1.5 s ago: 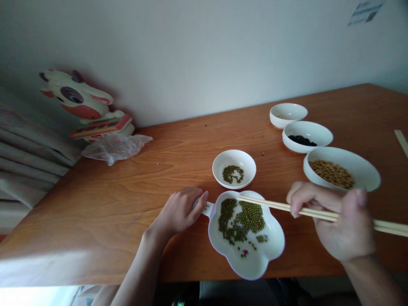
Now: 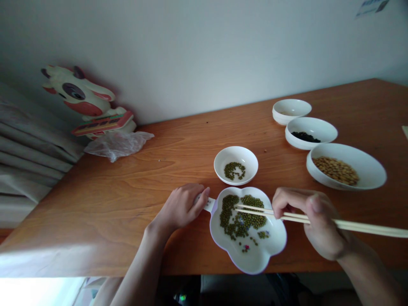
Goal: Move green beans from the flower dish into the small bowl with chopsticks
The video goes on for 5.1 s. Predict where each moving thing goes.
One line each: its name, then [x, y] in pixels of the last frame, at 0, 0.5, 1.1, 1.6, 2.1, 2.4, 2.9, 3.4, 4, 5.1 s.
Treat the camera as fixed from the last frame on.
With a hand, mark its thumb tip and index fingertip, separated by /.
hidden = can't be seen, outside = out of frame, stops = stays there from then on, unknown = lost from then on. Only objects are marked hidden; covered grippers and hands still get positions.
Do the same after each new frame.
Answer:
pair of wooden chopsticks: [322, 221] [323, 223] [323, 206] [314, 212] [315, 220] [315, 220] [315, 221] [317, 223] [316, 222] [319, 183]
right hand: [312, 200]/[283, 225] [303, 203]/[281, 225] [370, 181]/[296, 212] [323, 189]/[289, 220] [312, 199]/[283, 222] [309, 200]/[280, 222] [311, 202]/[281, 223] [305, 203]/[281, 225] [314, 202]/[285, 226] [320, 167]/[312, 181]

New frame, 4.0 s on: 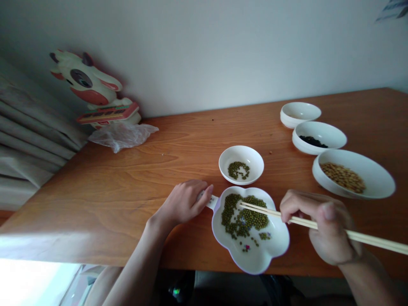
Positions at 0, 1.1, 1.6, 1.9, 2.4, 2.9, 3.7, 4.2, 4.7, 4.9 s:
pair of wooden chopsticks: [324, 227] [329, 189] [313, 213] [317, 219] [338, 239] [330, 235] stops
right hand: [324, 207]/[289, 229] [331, 172]/[321, 186] [331, 190]/[304, 216] [346, 196]/[311, 225] [387, 222]/[320, 238] [326, 218]/[298, 239] [334, 219]/[296, 238] [335, 219]/[297, 239] [328, 214]/[296, 237] [336, 221]/[298, 238]

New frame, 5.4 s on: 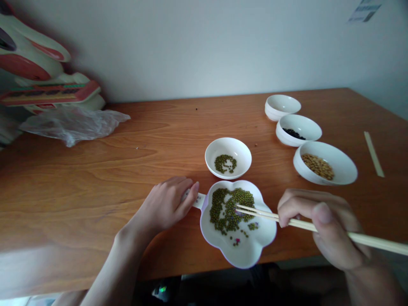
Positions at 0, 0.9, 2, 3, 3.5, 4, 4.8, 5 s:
pair of wooden chopsticks: [320, 229] [320, 225] [319, 222] [321, 223] [327, 199] [337, 187] [340, 218] [334, 218]
right hand: [318, 212]/[287, 232] [330, 212]/[284, 227] [331, 208]/[283, 226] [338, 210]/[287, 228] outside/[312, 206] outside/[301, 184] [334, 195]/[291, 218] [322, 197]/[286, 220]

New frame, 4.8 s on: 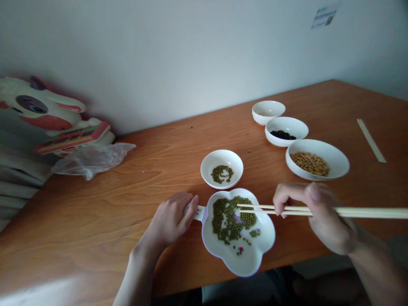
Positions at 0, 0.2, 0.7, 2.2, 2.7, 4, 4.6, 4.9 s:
pair of wooden chopsticks: [320, 212] [315, 212] [312, 210] [310, 211] stops
right hand: [308, 190]/[282, 218] [298, 194]/[278, 220] [305, 191]/[279, 218] [299, 191]/[274, 220] [306, 191]/[277, 222] [296, 195]/[273, 221] [304, 193]/[279, 220] [304, 195]/[277, 222]

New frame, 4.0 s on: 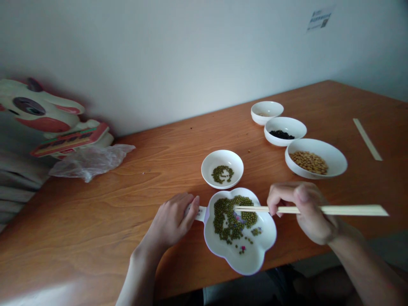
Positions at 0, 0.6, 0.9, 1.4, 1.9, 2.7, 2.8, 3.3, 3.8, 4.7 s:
pair of wooden chopsticks: [309, 210] [314, 209] [312, 211] [311, 210] [318, 190] [301, 207] [302, 208] [304, 209] [307, 206] [308, 208]
right hand: [297, 193]/[275, 219] [304, 191]/[280, 219] [304, 193]/[279, 220] [300, 193]/[278, 221] [361, 155]/[296, 196] [296, 187]/[273, 218] [296, 189]/[273, 220] [299, 191]/[275, 221] [312, 183]/[279, 219] [323, 182]/[283, 216]

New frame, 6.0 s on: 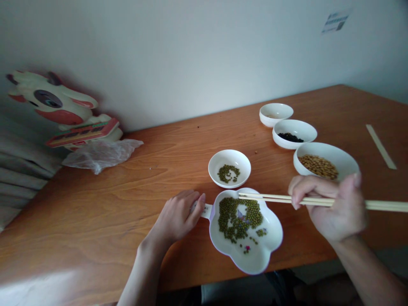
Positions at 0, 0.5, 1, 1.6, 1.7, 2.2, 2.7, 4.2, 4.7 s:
pair of wooden chopsticks: [322, 201] [317, 187] [315, 211] [307, 211] [309, 211] [312, 215] [316, 217] [309, 214] [310, 214]
right hand: [356, 171]/[298, 205] [349, 155]/[290, 187] [317, 186]/[285, 220] [307, 187]/[281, 220] [309, 188]/[281, 221] [309, 194]/[283, 222] [312, 196]/[283, 225] [308, 194]/[280, 223] [306, 192]/[278, 222]

